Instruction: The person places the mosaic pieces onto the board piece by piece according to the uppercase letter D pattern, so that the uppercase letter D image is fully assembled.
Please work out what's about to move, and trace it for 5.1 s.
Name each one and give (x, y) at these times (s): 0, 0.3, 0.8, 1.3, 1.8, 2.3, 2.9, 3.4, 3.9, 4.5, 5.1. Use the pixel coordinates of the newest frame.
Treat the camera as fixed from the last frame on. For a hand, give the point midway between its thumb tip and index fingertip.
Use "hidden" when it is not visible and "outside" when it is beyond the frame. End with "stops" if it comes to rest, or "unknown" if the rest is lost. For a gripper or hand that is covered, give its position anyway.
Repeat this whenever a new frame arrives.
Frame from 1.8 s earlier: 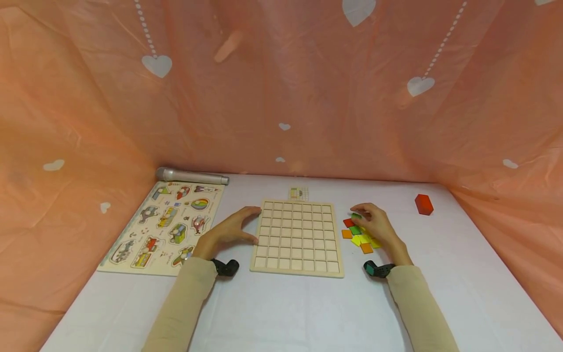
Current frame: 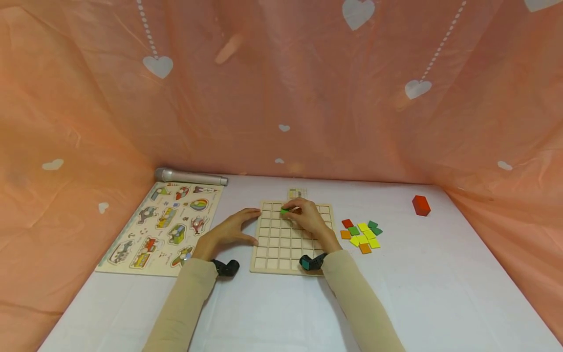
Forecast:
light green square tile: (354, 231) (354, 231) (354, 231) (354, 231) (354, 231) (354, 231) (352, 229) (327, 212) (295, 212) (286, 215) (286, 215)
right hand: (280, 212) (272, 214) (272, 215) (307, 207) (352, 227) (350, 231) (347, 228) (323, 213) (290, 213) (281, 216) (290, 213)

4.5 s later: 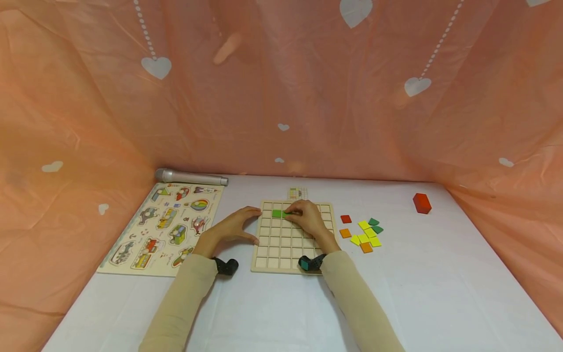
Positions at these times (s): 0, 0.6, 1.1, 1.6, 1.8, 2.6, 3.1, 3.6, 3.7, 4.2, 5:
yellow square tile: (363, 225) (363, 225) (363, 225) (363, 225) (363, 224) (356, 215) (312, 206) (297, 213) stops
right hand: (281, 215) (290, 212) (336, 217) (360, 222) (359, 223) (349, 216) (307, 206) (290, 213) (290, 214) (292, 215) (364, 207)

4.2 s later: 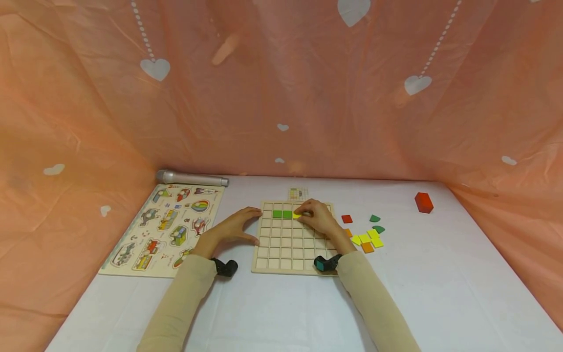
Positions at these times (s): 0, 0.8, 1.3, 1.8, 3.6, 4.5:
dark green quarter-circle tile: (375, 218) (375, 218) (374, 216) (371, 215) (307, 224) (307, 224)
right hand: (293, 216) (365, 207) (369, 215) (365, 216) (304, 224) (345, 217)

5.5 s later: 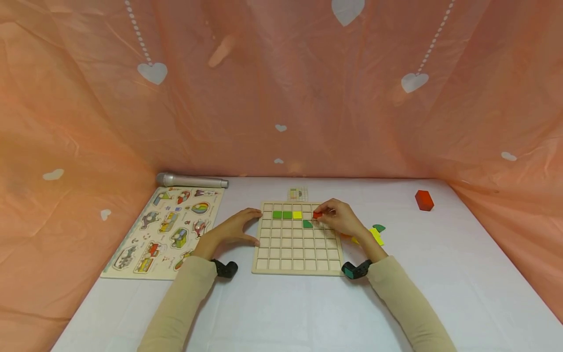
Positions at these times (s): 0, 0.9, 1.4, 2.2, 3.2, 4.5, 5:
red square tile: (318, 215) (308, 232) stops
dark green quarter-circle tile: (379, 228) (379, 228) (379, 228) (379, 228) (379, 227) (331, 223) (308, 239)
right hand: (314, 216) (305, 234) (304, 235) (363, 215) (375, 226) (326, 223) (301, 240)

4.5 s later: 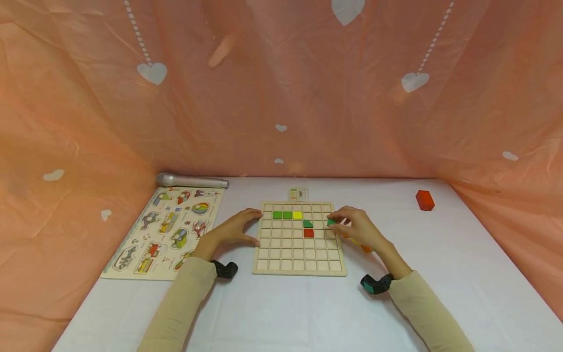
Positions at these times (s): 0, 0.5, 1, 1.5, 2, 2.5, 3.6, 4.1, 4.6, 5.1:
dark green quarter-circle tile: (332, 223) (308, 240) stops
yellow quarter-circle tile: (357, 239) (357, 239) (357, 239) (357, 239) (357, 239) (357, 239) (341, 234) (302, 243) (298, 252) (296, 253)
right hand: (326, 223) (301, 241) (303, 242) (305, 240) (336, 224) (353, 230) (334, 237) (296, 247) (292, 254) (293, 253)

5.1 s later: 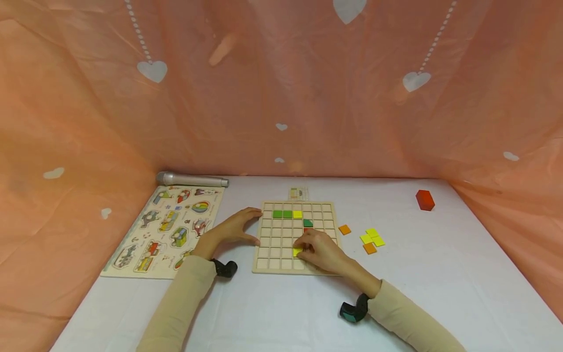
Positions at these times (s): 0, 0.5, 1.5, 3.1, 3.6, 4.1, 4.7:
orange square tile: (345, 230) (345, 230) (345, 230) (296, 242) (286, 253) stops
right hand: (293, 252) (331, 226) (367, 231) (292, 244) (283, 256) (290, 248) (346, 238)

